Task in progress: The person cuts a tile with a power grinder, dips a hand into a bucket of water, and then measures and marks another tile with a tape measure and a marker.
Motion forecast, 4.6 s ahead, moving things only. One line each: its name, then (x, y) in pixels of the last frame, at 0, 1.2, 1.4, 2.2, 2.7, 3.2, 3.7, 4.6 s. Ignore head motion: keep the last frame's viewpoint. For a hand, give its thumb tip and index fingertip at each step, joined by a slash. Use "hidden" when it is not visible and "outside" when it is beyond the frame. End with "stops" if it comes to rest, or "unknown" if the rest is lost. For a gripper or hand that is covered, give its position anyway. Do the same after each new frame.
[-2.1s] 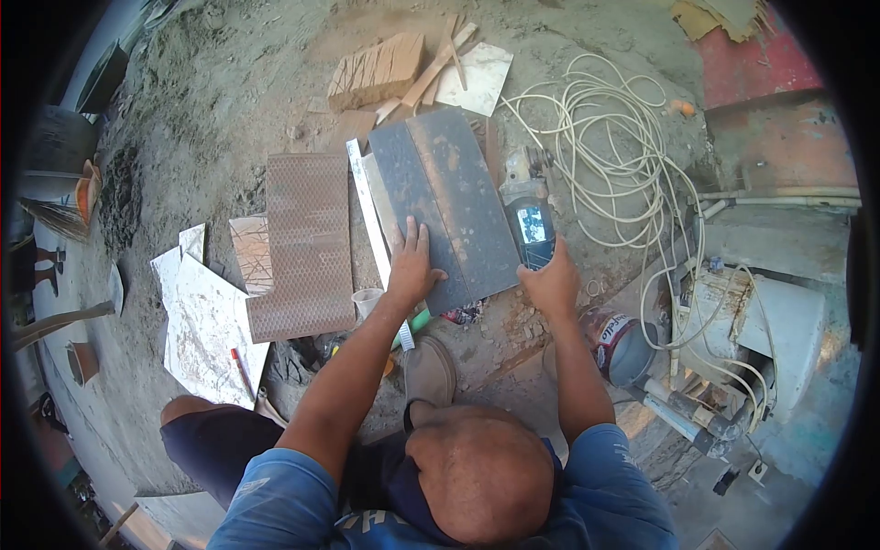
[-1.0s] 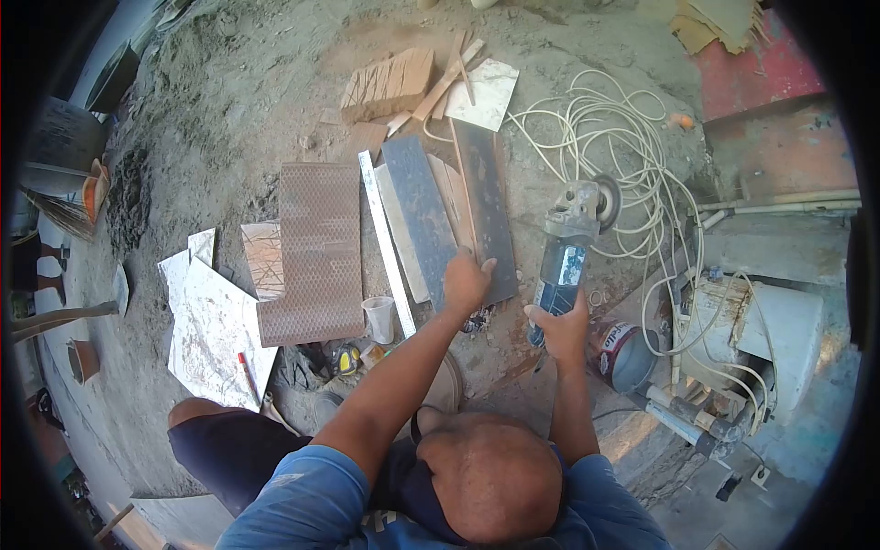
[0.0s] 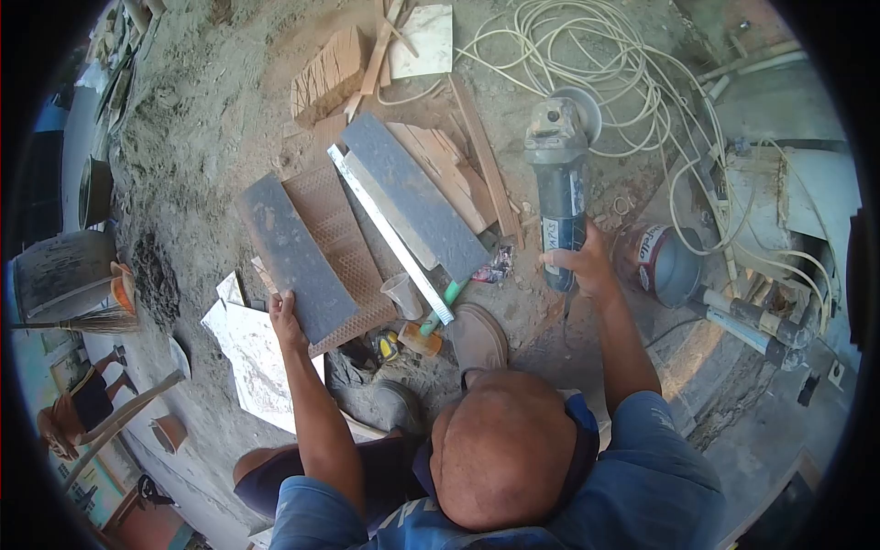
blue angle grinder: (560, 186) (520, 187) (522, 186) (584, 185) (589, 176) (597, 184) (595, 228) (590, 263)
dark gray tile strip: (414, 194) (414, 194) (414, 194) (414, 194) (411, 178) (444, 149) (448, 155) hidden
dark gray tile strip: (296, 257) (312, 242) stops
left hand: (291, 290)/(290, 293) (530, 306)/(504, 221) (541, 320)/(515, 242) (571, 314)/(553, 256) (462, 199)/(408, 195) (486, 173)/(437, 163) (468, 222)/(442, 159) unknown
right hand: (547, 254)/(554, 221) (519, 264)/(510, 208) (515, 260)/(517, 205) (570, 175)/(594, 152) (572, 174)/(590, 154) (581, 185)/(598, 157) (585, 237)/(593, 189) (579, 280)/(581, 221)

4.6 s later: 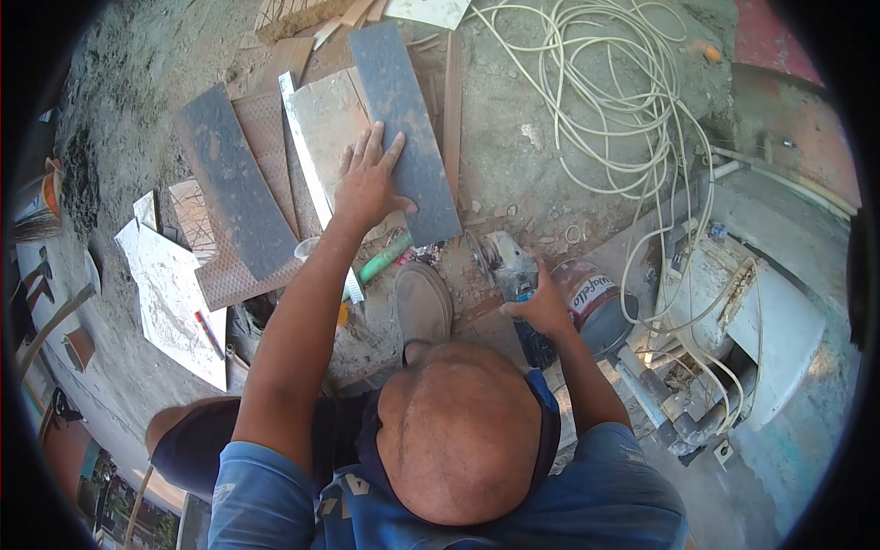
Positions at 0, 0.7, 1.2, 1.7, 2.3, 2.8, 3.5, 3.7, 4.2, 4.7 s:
blue angle grinder: (523, 294) (518, 285) (517, 280) (510, 261) (500, 229) (507, 217) (515, 264) (512, 274) (504, 263) (500, 251)
dark gray tile strip: hidden hidden hidden hidden (404, 126) (405, 125) (409, 153) stops
right hand: (506, 309)/(529, 247) (500, 301)/(525, 239) (499, 295)/(522, 235) (491, 277)/(517, 218) (480, 242)/(507, 187) (488, 231)/(517, 178) (499, 278)/(526, 227) (495, 288)/(521, 233) (486, 280)/(514, 221) (482, 266)/(510, 207)

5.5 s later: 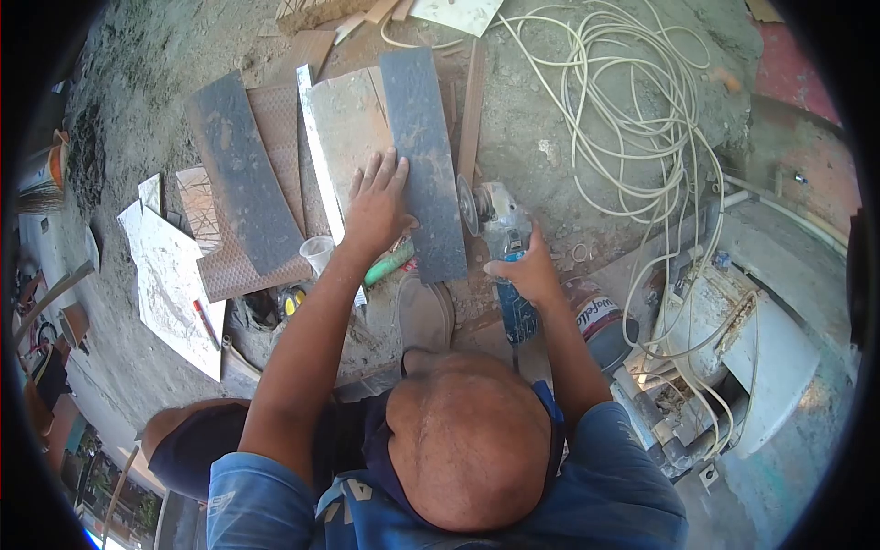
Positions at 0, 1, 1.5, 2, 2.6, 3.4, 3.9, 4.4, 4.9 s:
blue angle grinder: (510, 253) (502, 221) (502, 210) (500, 197) (495, 177) (490, 150) (487, 131) (484, 112) (485, 108)
right hand: (490, 267)/(521, 212) (482, 235)/(514, 181) (481, 223)/(513, 172) (478, 211)/(512, 162) (474, 189)/(507, 142) (469, 161)/(501, 117) (466, 144)/(494, 102) (462, 125)/(490, 86) (464, 121)/(491, 80)

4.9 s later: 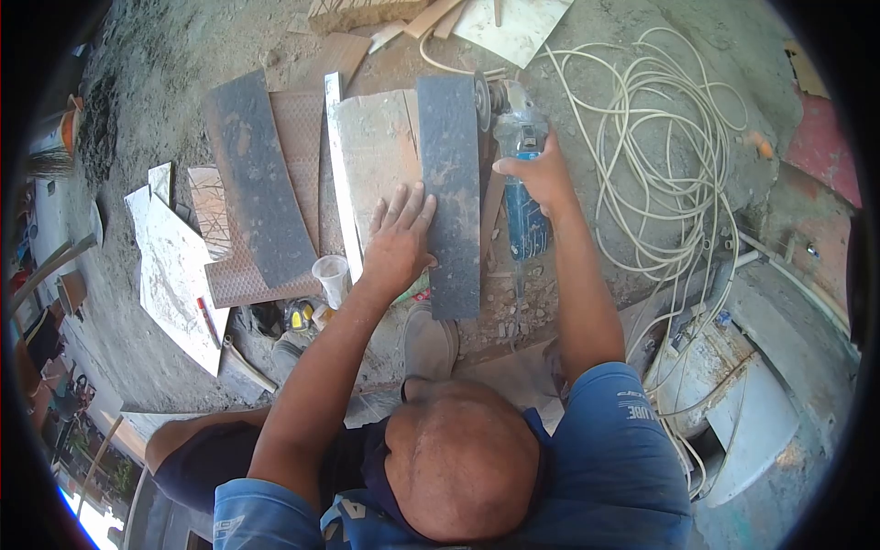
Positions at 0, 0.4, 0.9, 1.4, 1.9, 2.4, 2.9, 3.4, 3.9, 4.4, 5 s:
blue angle grinder: (523, 154) (524, 194) (524, 252) (519, 298) (519, 330) (515, 354) (513, 369) (519, 372) (512, 366) (534, 339) (533, 294)
dark gray tile strip: (451, 192) (451, 196) (453, 200) (453, 202) (454, 205) (455, 207) (456, 209) (456, 209) (455, 209) (455, 206) (460, 269)
right hand: (500, 168)/(531, 123) (503, 206)/(535, 159) (502, 265)/(541, 212) (501, 310)/(540, 255) (500, 342)/(539, 288) (500, 366)/(535, 315) (498, 384)/(534, 334) (501, 390)/(537, 340) (497, 382)/(533, 334) (564, 330)/(529, 331) (546, 292)/(517, 289)

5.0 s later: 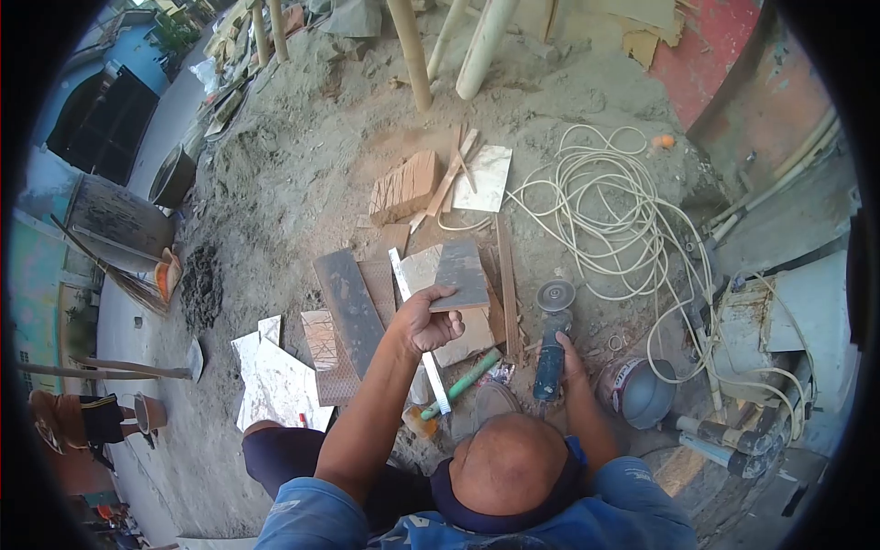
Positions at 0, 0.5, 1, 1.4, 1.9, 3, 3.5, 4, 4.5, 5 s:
blue angle grinder: (553, 338) (538, 357) (533, 365) (527, 360) (530, 351) (438, 369) (385, 390) (352, 425) (333, 407) hidden
dark gray tile strip: (461, 274) (463, 273) (461, 270) (459, 267) (461, 268) (398, 253) (375, 254) (346, 259) (93, 223) hidden
left hand: (450, 287)/(457, 289) (457, 285)/(462, 286) (453, 278)/(457, 281) (451, 276)/(456, 279) (453, 280)/(460, 281) (424, 323)/(429, 308) (410, 320)/(415, 305) (389, 318)/(396, 304) unknown
right hand: (559, 331)/(542, 342) (558, 338)/(542, 340) (554, 345)/(540, 345) (556, 345)/(541, 349) (555, 347)/(541, 345) (532, 362)/(553, 342) (533, 362)/(552, 336) (537, 343)/(560, 326) unknown

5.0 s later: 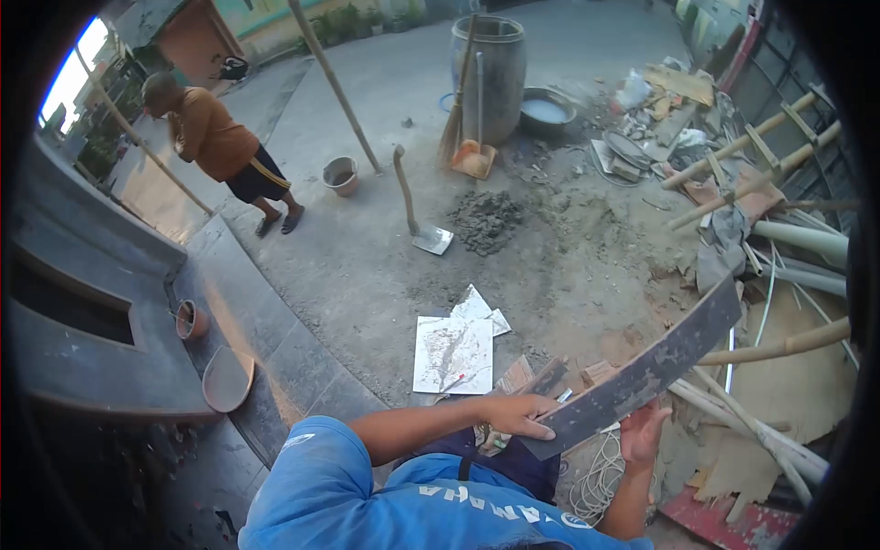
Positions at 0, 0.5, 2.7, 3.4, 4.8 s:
dark gray tile strip: (646, 374) (673, 292) hidden hidden hidden
left hand: (553, 439)/(567, 428) (593, 265)/(585, 262) unknown
right hand: (670, 409)/(647, 384) (670, 299)/(669, 303) unknown

